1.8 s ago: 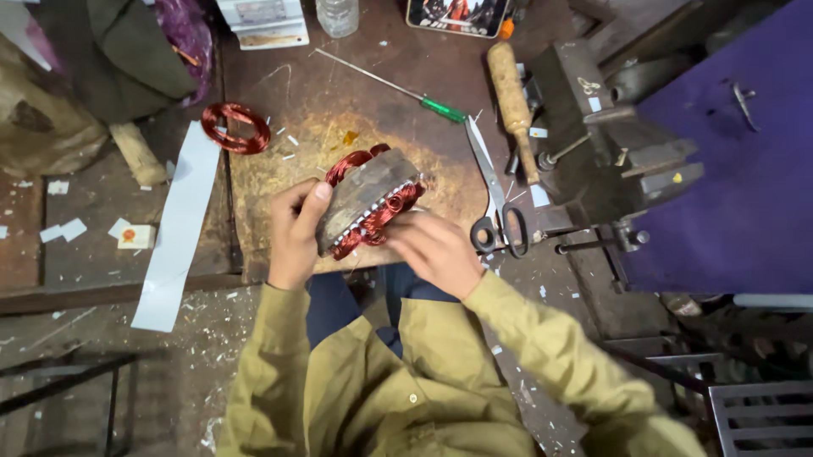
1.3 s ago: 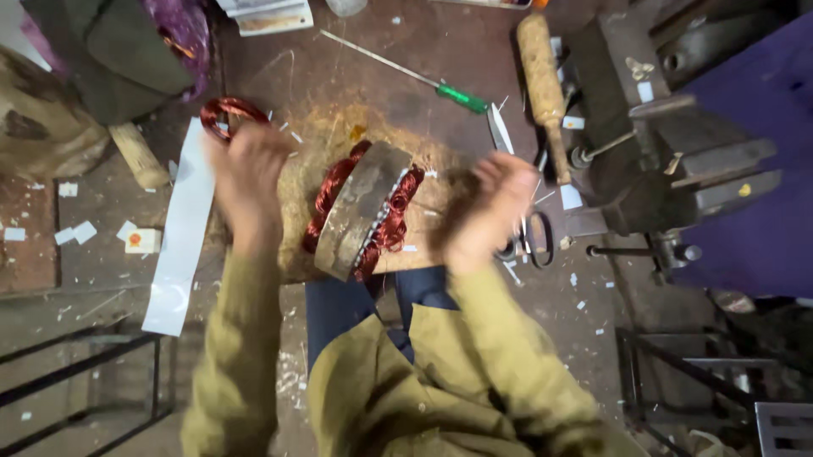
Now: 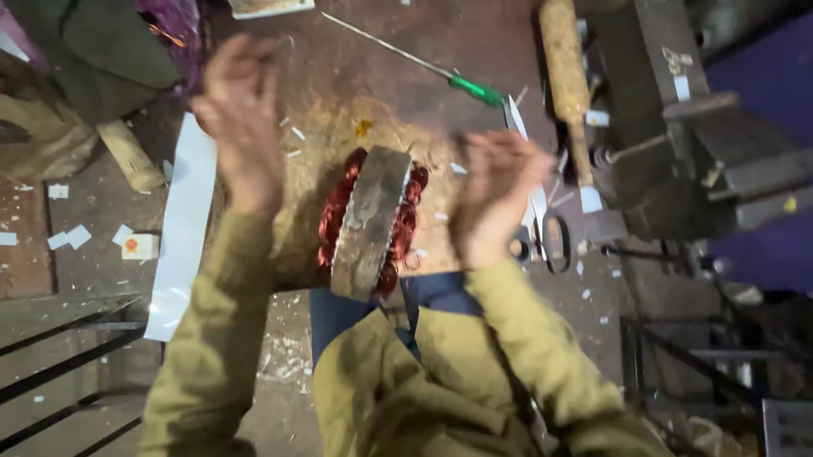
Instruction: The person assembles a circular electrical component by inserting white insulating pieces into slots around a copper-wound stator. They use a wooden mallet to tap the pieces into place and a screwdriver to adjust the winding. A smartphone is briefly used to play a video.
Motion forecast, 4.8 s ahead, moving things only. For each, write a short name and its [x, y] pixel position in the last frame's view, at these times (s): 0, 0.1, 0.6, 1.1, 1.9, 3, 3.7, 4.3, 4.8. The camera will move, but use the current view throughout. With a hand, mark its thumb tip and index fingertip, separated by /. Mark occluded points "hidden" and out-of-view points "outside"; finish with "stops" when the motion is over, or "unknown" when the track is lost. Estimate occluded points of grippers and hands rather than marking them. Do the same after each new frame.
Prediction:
copper-wound stator: [372, 223] [372, 223] [372, 223] [372, 223] [363, 222] [369, 249] [363, 208] [357, 217] [347, 218]
wooden mallet: [567, 76] [567, 76] [567, 76] [567, 76] [567, 76] [567, 76] [567, 76] [572, 69] [582, 69]
left hand: [192, 105]/[244, 53] [189, 120]/[242, 65] [223, 123]/[256, 72] [191, 201]/[263, 155] [307, 205]/[317, 189] [280, 243]/[308, 225] [315, 263]/[289, 249] [419, 264]/[397, 234] [416, 263]/[397, 237]
right hand: [549, 165]/[504, 138] [549, 163]/[500, 131] [553, 145]/[507, 113] [515, 170]/[508, 175] [393, 273]/[399, 253] [391, 204]/[404, 162] [375, 163]/[393, 130] [531, 199]/[566, 186] [588, 133]/[615, 95]

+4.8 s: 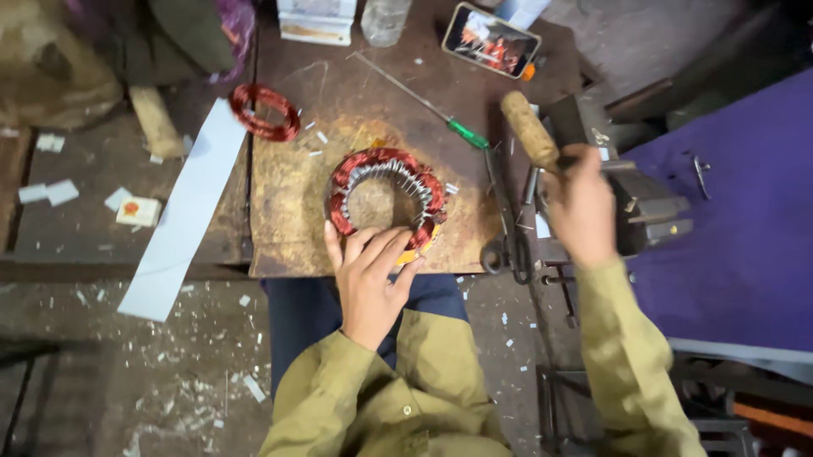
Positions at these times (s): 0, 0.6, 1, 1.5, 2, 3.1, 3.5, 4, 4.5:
wooden mallet: [536, 140] [440, 227] [468, 214] [470, 213] [476, 182] [445, 225] [556, 175] [516, 168] [516, 168]
left hand: [419, 260]/[408, 235] [418, 260]/[409, 234] [416, 262]/[408, 235] [417, 260]/[407, 236] [416, 262]/[408, 238] [414, 262]/[393, 241] [433, 244]/[422, 226] [415, 266]/[400, 234] [420, 250]/[366, 196]
right hand: [547, 177]/[567, 153] [513, 281]/[517, 241] [519, 296]/[526, 266] [511, 291]/[519, 263] [503, 265]/[508, 241] [477, 298]/[476, 275] [553, 249]/[555, 234] [514, 233]/[528, 222] [405, 225]/[393, 201]

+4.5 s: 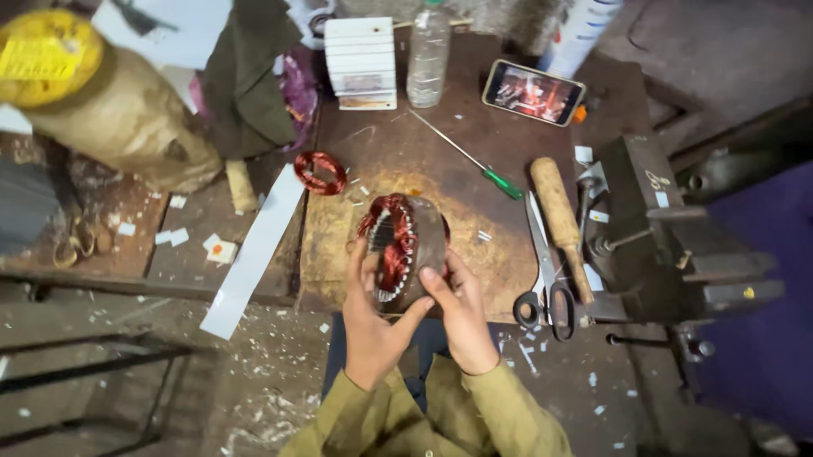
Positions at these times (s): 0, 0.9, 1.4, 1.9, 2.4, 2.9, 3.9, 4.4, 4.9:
copper-wound stator: [401, 251] [382, 245] [404, 236] [405, 242] [408, 248] stops
wooden mallet: [559, 218] [559, 218] [559, 218] [564, 214] [603, 198] [475, 273] [539, 288] [480, 298] [579, 301]
left hand: [432, 298]/[382, 246] [389, 291]/[341, 239] [352, 348]/[339, 337] [412, 302]/[406, 271] [433, 305]/[421, 278] [436, 302]/[424, 283] [434, 302]/[422, 284] [430, 308]/[408, 273] [420, 313]/[374, 260]
right hand: [427, 272]/[421, 249] [390, 252]/[392, 233] [404, 300]/[391, 256] [565, 276]/[590, 265] [579, 306]/[574, 304] [527, 342]/[542, 327] [534, 374]/[547, 370] [510, 372]/[525, 367] [513, 367]/[519, 365]

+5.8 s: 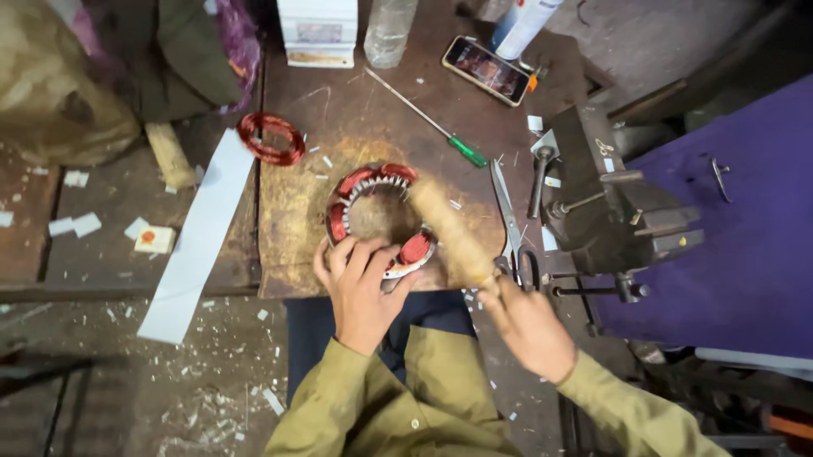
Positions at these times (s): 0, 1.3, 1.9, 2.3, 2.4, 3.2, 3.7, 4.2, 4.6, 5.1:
wooden mallet: [452, 235] [423, 241] [436, 232] [471, 219] [456, 209] [426, 244] [477, 188] stops
smartphone: [486, 71] [486, 71] [486, 71] [486, 71] [486, 71] [486, 71] [486, 71] [484, 67] [496, 55] [499, 56]
left hand: [416, 274]/[395, 253] [413, 275]/[392, 251] [406, 280]/[358, 232] [405, 276]/[380, 242] [404, 277]/[381, 248] [407, 276]/[351, 229] [433, 251]/[408, 227] [428, 254]/[410, 238] [427, 252]/[413, 242] [415, 265]/[399, 241]
right hand: [489, 298]/[496, 288] [476, 296]/[488, 288] [472, 300]/[483, 295] [486, 275]/[491, 267] [487, 267]/[493, 263] [466, 299]/[474, 292] [510, 168]/[521, 166] [497, 106]/[524, 58] [510, 90]/[534, 39] [459, 208]/[457, 182]

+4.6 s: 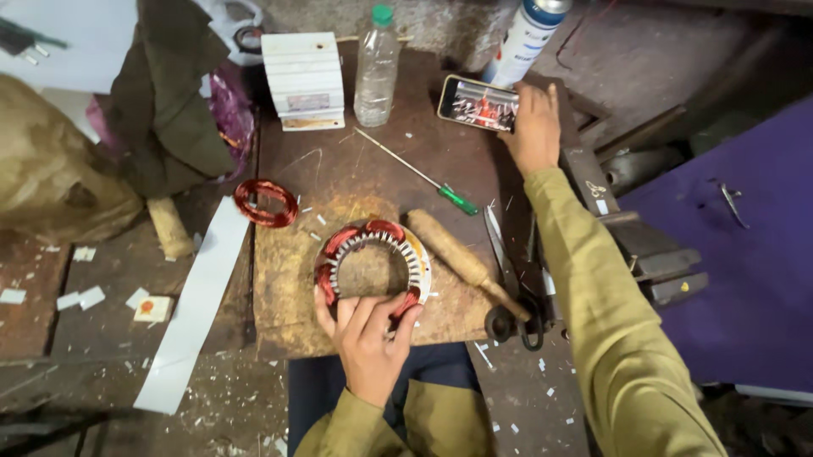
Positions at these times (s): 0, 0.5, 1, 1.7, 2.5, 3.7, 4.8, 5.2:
copper-wound stator: [372, 270] [372, 274] [368, 272] [370, 272] [366, 276] [336, 287] [367, 283] [367, 282]
left hand: [417, 309]/[401, 300] [404, 324]/[387, 300] [407, 313]/[394, 311] [400, 321]/[390, 305] [410, 330]/[391, 307] [283, 313]/[278, 283] [393, 338]/[382, 323] [391, 330]/[381, 320]
right hand: [500, 136]/[517, 88] [447, 262]/[443, 237] [418, 313]/[404, 291] [412, 319]/[407, 302] [431, 307]/[409, 285] [339, 337]/[344, 295] [409, 335]/[397, 313] [407, 328]/[398, 309]

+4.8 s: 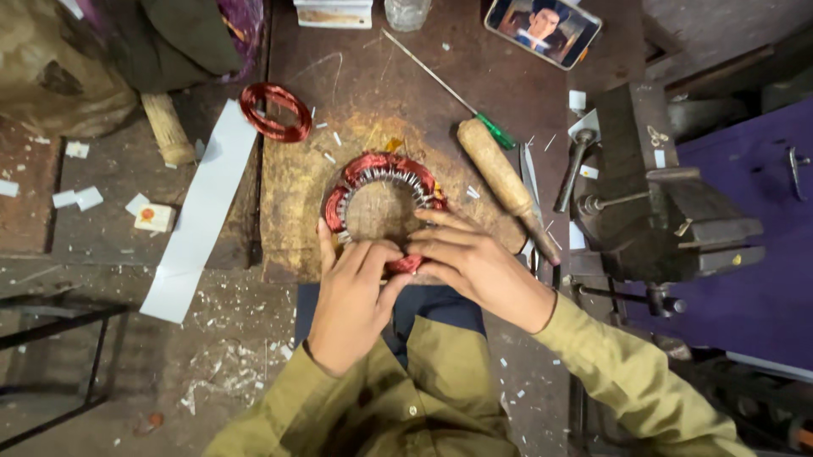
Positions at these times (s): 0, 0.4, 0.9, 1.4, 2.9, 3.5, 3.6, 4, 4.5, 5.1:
left hand: [405, 275]/[395, 258] [404, 266]/[395, 255] [406, 262]/[397, 251] [404, 278]/[396, 268] [425, 282]/[426, 242] [381, 288]/[381, 254] [368, 287]/[376, 258] [377, 277]/[375, 272] [373, 282]/[386, 275] [400, 272]/[391, 264]
right hand: [423, 274]/[413, 249] [421, 266]/[413, 245] [424, 262]/[411, 240] [437, 275]/[418, 250] [441, 264]/[442, 256] [465, 263]/[462, 248] [457, 261]/[443, 245] [454, 254]/[448, 248] [453, 262]/[433, 252] [417, 273]/[418, 256]

